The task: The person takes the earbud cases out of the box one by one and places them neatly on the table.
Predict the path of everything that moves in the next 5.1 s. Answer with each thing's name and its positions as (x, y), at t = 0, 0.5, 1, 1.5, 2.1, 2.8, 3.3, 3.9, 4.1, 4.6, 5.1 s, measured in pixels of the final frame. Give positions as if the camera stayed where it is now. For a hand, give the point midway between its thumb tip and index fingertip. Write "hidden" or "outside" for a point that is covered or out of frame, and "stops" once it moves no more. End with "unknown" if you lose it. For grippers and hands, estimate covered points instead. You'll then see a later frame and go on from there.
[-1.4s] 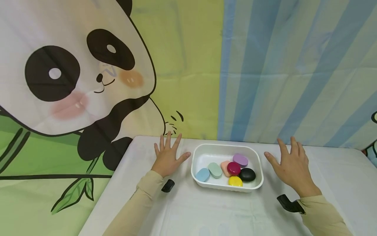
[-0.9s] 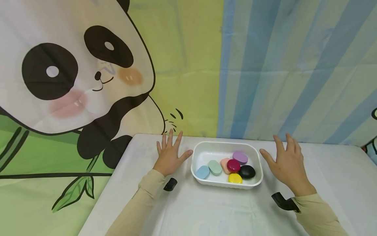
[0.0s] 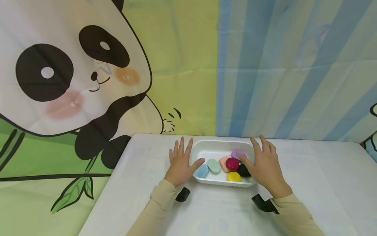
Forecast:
magenta round earbud case: (232, 165) (232, 165) (232, 165) (232, 163) (231, 163) (236, 158) (243, 155) (253, 151) (257, 150) (264, 150) (267, 154)
left hand: (196, 149) (203, 155) (204, 161) (202, 161) unknown
right hand: (245, 148) (233, 152) (229, 157) (228, 161) (229, 164) (235, 158) (240, 155) (249, 148) (253, 147) (261, 147) (264, 151)

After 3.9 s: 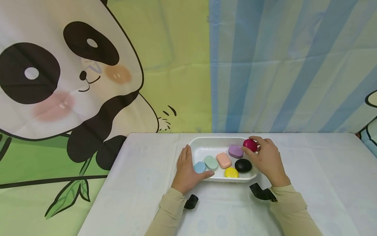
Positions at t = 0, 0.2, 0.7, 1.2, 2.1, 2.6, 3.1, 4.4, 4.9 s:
magenta round earbud case: (250, 146) (254, 145) (261, 145) (264, 148) (264, 152) stops
right hand: (246, 144) (250, 142) (258, 142) (261, 146) (262, 150) (263, 145) (254, 140) (229, 152) (229, 152)

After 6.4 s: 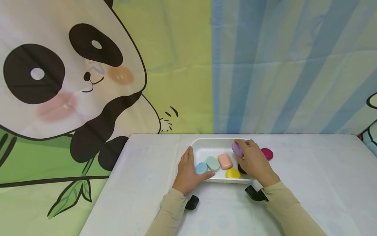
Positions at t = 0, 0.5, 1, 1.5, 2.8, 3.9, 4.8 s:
purple oval earbud case: (237, 149) (248, 148) (258, 148) (267, 147) (279, 151) stops
right hand: (235, 150) (246, 148) (257, 148) (266, 146) (279, 151) (280, 150) (259, 145)

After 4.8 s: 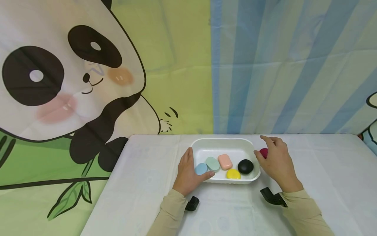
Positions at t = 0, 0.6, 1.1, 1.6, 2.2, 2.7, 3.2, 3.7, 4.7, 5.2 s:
peach pink earbud case: (225, 162) (225, 162) (225, 162) (224, 161) (223, 162) (223, 159) (227, 158) (233, 156) (253, 153) (263, 151)
right hand: (259, 145) (238, 151) (227, 156) (222, 159) (222, 163) (222, 161) (226, 158) (232, 156) (251, 152) (263, 151)

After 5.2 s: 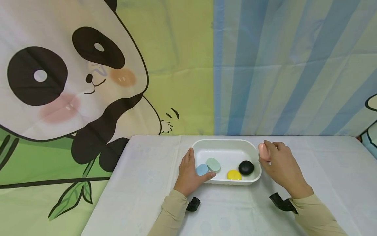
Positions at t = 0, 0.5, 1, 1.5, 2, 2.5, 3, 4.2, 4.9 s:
peach pink earbud case: (264, 152) (275, 151) (284, 152) (290, 152) (292, 152) (292, 153) (293, 154) (296, 156) (296, 156)
right hand: (263, 152) (275, 152) (284, 153) (292, 153) (294, 153) (295, 155) (295, 153) (265, 146) (240, 151)

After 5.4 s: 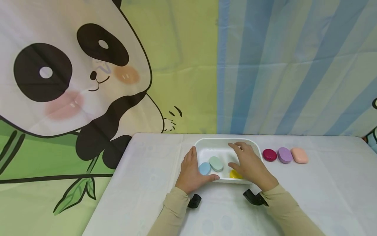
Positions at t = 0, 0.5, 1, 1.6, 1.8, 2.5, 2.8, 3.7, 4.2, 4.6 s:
mint green oval earbud case: (216, 164) (216, 164) (215, 163) (214, 164) (215, 163) (221, 159) (227, 159) (246, 156) (256, 157) (264, 157)
right hand: (228, 155) (218, 159) (214, 163) (213, 166) (214, 165) (220, 159) (224, 159) (243, 157) (253, 157) (261, 157)

